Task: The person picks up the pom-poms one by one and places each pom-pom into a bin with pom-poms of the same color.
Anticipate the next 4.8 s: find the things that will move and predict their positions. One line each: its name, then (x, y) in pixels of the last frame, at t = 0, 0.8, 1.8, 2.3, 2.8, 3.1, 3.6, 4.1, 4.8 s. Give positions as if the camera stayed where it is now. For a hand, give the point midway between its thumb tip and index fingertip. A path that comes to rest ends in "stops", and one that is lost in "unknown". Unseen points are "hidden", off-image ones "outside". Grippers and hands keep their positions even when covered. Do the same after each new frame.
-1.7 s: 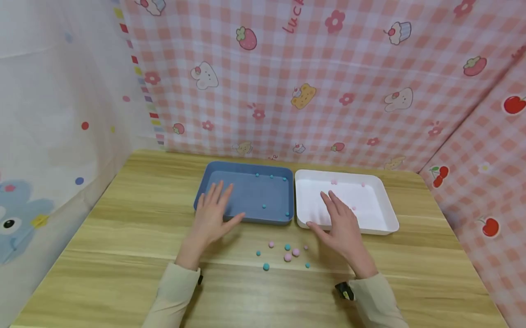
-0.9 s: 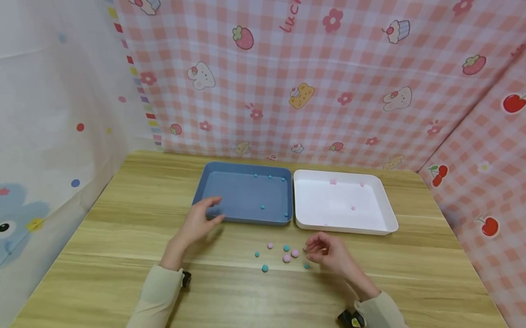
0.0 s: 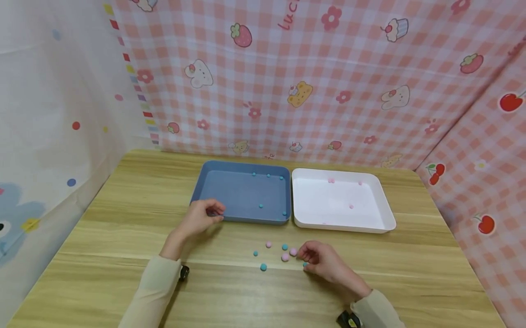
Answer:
small teal pom-pom: (305, 264) (304, 263) (304, 244) (296, 230) (288, 219) (282, 211) (275, 201) (264, 194) (247, 185)
right hand: (299, 258) (299, 258) (298, 238) (293, 226) (284, 214) (280, 207) (272, 197) (262, 190) (248, 179)

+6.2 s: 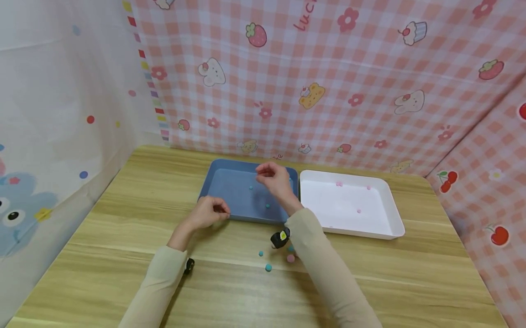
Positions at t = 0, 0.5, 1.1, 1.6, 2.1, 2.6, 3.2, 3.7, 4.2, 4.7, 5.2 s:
right hand: (256, 174) (265, 185) (276, 201) (282, 217) (285, 231) (286, 237) (284, 241) (285, 243) (284, 239) (278, 223) (274, 207)

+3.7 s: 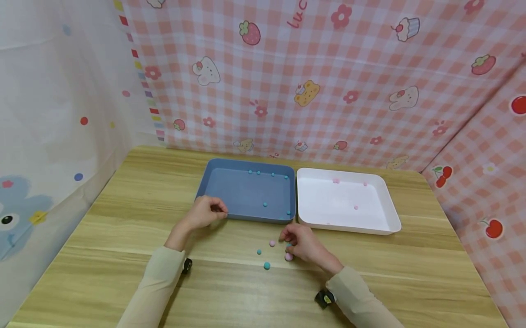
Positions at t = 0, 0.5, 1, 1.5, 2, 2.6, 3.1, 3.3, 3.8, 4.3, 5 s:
right hand: (283, 241) (282, 237) (276, 221) (271, 206) (266, 199) (264, 195) (260, 191) (258, 189) (255, 186) stops

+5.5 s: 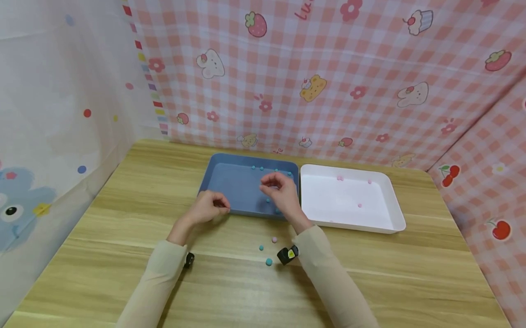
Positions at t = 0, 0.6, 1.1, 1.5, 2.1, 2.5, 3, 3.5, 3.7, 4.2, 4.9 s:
right hand: (260, 182) (261, 199) (258, 218) (258, 229) (257, 241) (257, 243) (257, 243) (258, 241) (258, 236) (263, 228) (264, 256)

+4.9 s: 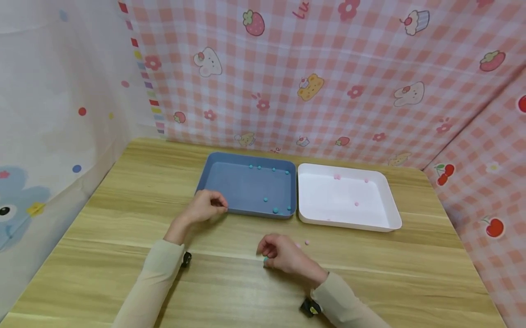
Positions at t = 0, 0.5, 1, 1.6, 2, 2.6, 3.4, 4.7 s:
large teal pom-pom: (266, 261) (266, 260) (265, 240) (261, 212) (258, 200) (254, 190) (253, 181) (251, 170)
right hand: (261, 255) (262, 255) (262, 235) (257, 208) (255, 197) (252, 188) (250, 178) (249, 166)

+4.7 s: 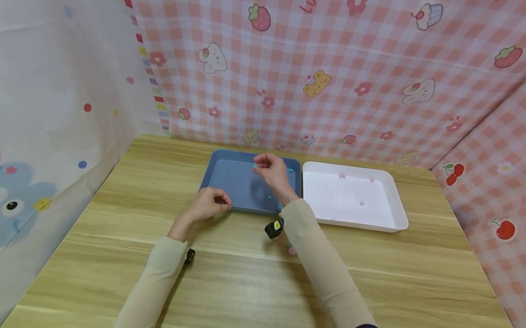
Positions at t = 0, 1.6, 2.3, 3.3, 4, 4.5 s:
right hand: (253, 164) (265, 182) (277, 202) (282, 229) (284, 237) (284, 238)

